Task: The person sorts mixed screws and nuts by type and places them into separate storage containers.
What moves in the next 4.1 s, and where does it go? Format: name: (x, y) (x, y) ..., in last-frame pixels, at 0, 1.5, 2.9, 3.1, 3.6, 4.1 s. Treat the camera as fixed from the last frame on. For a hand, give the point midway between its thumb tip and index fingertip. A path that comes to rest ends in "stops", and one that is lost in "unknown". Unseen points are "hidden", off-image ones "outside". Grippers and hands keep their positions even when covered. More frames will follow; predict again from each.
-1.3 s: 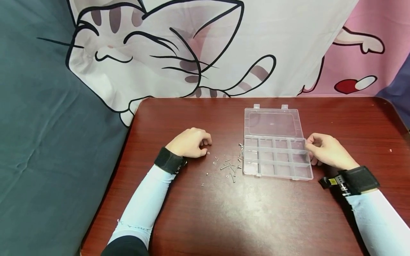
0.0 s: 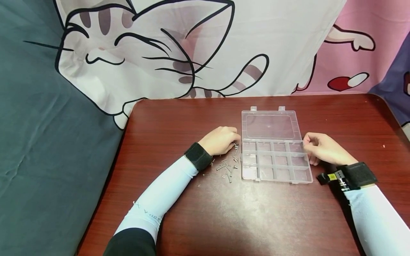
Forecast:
short silver screw: (235, 144) (251, 138) (254, 149) stops
left hand: (229, 143) (245, 138) (235, 137) (232, 141) (231, 147) (230, 147)

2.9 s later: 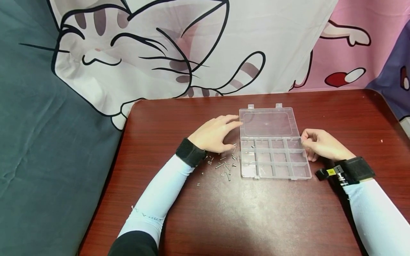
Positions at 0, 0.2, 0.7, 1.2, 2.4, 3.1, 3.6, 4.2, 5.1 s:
short silver screw: (234, 145) (234, 145) (234, 145) (234, 145) (233, 143) (243, 136) (249, 137) (250, 138) (244, 143)
left hand: (233, 135) (230, 139) (229, 145) (228, 145) (224, 143) (233, 136) (240, 136) (243, 138) (231, 137)

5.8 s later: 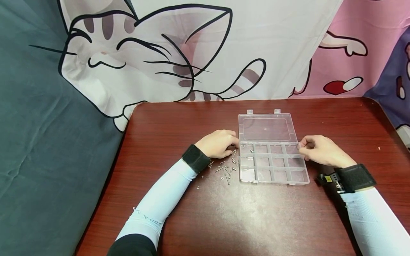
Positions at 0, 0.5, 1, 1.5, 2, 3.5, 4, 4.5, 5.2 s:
short silver screw: (234, 151) (233, 151) (233, 151) (232, 151) (234, 144) (249, 143) (251, 150) stops
left hand: (229, 150) (229, 153) (227, 152) (224, 151) (225, 145) (243, 141) (254, 142) (235, 144) (225, 161)

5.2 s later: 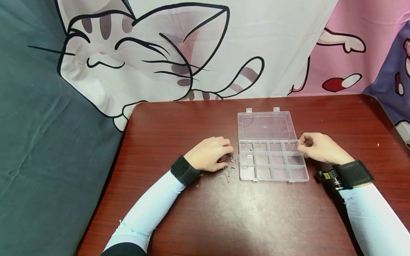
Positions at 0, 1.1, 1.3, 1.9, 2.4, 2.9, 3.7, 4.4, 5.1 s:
short silver screw: (232, 161) (232, 160) (231, 159) (232, 149) (239, 141) (247, 140) (248, 145) (248, 149) (248, 149)
left hand: (224, 159) (224, 161) (223, 160) (223, 148) (230, 141) (239, 138) (255, 146) (235, 152) (227, 165)

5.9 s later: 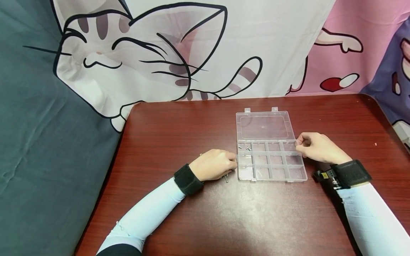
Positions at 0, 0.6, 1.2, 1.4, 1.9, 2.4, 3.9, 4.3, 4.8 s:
short silver screw: (233, 168) (231, 164) (237, 147) (242, 143) (249, 138) (250, 138) (248, 147) stops
left hand: (224, 169) (223, 164) (230, 147) (234, 143) (241, 136) (242, 137) (219, 160) (212, 169) (211, 168)

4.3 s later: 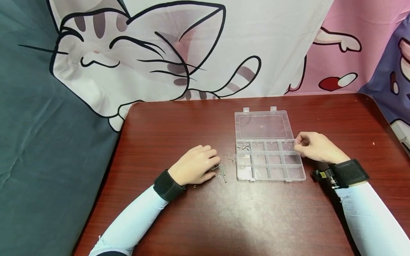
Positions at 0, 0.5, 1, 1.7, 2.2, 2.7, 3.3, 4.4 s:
long silver screw: (216, 168) (216, 168) (215, 167) (223, 158) (237, 148) (247, 146) hidden (245, 162)
left hand: (210, 168) (209, 168) (209, 165) (212, 157) (225, 146) (234, 144) (248, 149) (229, 175)

